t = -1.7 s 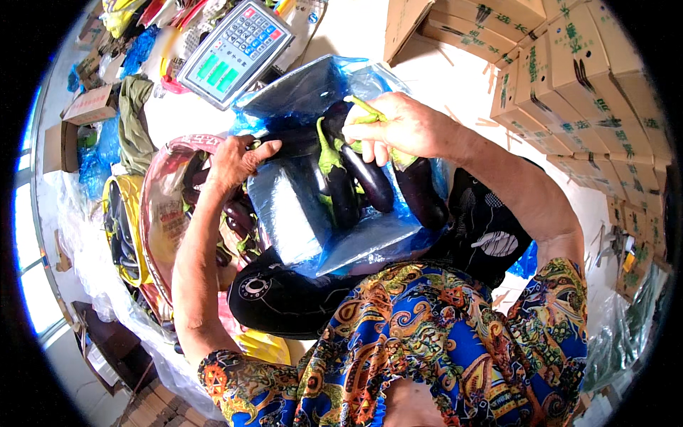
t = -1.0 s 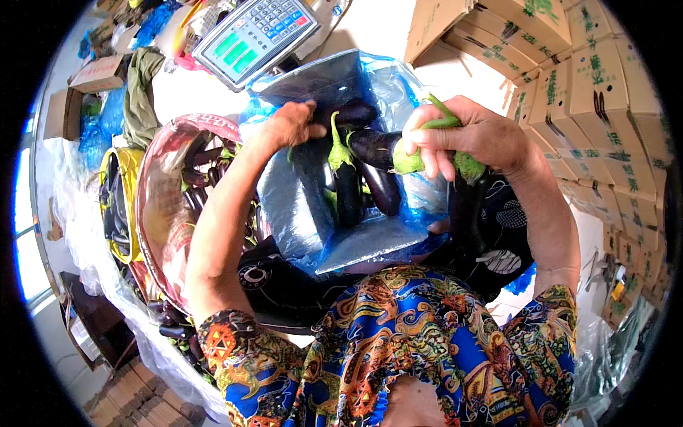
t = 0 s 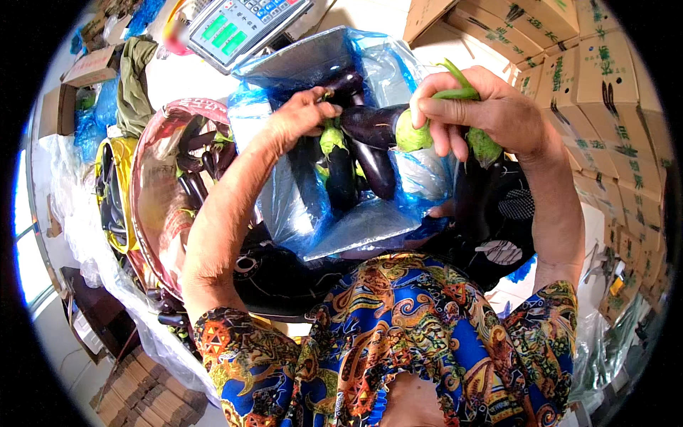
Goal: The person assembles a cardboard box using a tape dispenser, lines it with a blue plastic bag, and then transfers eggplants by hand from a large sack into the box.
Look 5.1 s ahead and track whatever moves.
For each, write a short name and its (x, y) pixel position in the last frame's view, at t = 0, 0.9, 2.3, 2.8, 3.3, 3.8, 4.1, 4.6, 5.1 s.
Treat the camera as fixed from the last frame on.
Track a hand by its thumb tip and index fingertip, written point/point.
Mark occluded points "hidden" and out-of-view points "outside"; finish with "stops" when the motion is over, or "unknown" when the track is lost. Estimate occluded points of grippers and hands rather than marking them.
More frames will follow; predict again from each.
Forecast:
plump purple eggplant: (380, 126) (331, 120) (210, 154) (196, 170) (290, 164) (319, 170) (343, 170) stops
long curved purple eggplant: (477, 192) (371, 149) (302, 164) (247, 158) (206, 154) stops
glossy black eggplant with long stem: (339, 173) (339, 173) (339, 173) (339, 173) (350, 165) (363, 164) (373, 160) (366, 167) (364, 163)
left hand: (339, 109)/(337, 97) (327, 121)/(343, 87) (171, 134)/(199, 100) (143, 162)/(177, 116) (271, 142)/(270, 110) (311, 146)/(301, 122) (347, 153)/(324, 124) (324, 157)/(323, 139) (263, 138)/(265, 137)
right hand: (425, 109)/(425, 128) outside/(338, 9) (321, 16)/(302, 43) (223, 165)/(234, 158) (336, 136)/(345, 115) (337, 115)/(353, 114) (344, 109)/(359, 108) (334, 138)/(354, 115) (368, 84)/(373, 81)

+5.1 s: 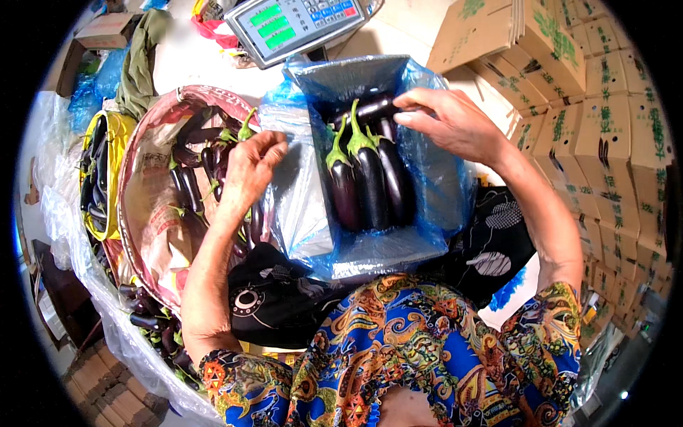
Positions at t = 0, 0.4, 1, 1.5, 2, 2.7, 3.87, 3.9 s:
blue plastic liner bag: (366, 168) (366, 168) (368, 168) (370, 187) (359, 193) (376, 204) (382, 169) (380, 170)
left hand: (282, 146)/(282, 146) (295, 144)/(294, 136) (300, 96)/(293, 85) (296, 173)/(312, 156) (245, 101)/(243, 105) (312, 260)/(321, 251) (346, 128)/(399, 99) (347, 125)/(396, 101)
right hand: (405, 117)/(406, 113) (442, 99)/(440, 90) (415, 75)/(412, 70) (438, 176)/(438, 160) (427, 176)/(424, 174) (441, 232)/(435, 208) (385, 191)/(382, 185) (385, 192)/(382, 188)

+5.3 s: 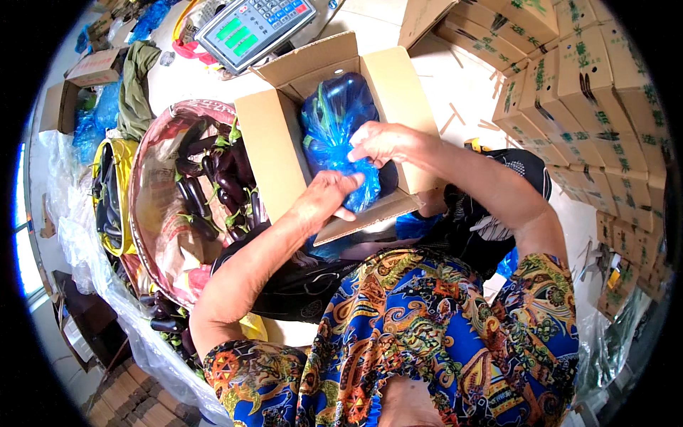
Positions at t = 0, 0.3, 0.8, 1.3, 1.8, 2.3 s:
left hand: (356, 175)/(358, 191) (341, 161)/(353, 138) (330, 103)/(343, 96) (305, 93)/(318, 77) (340, 141)/(328, 104) (346, 178)/(334, 109)
right hand: (347, 157)/(360, 159) (349, 106)/(344, 99) (351, 132)/(349, 126) (346, 125)/(345, 119) (388, 227)/(384, 210) (404, 118)/(412, 96)

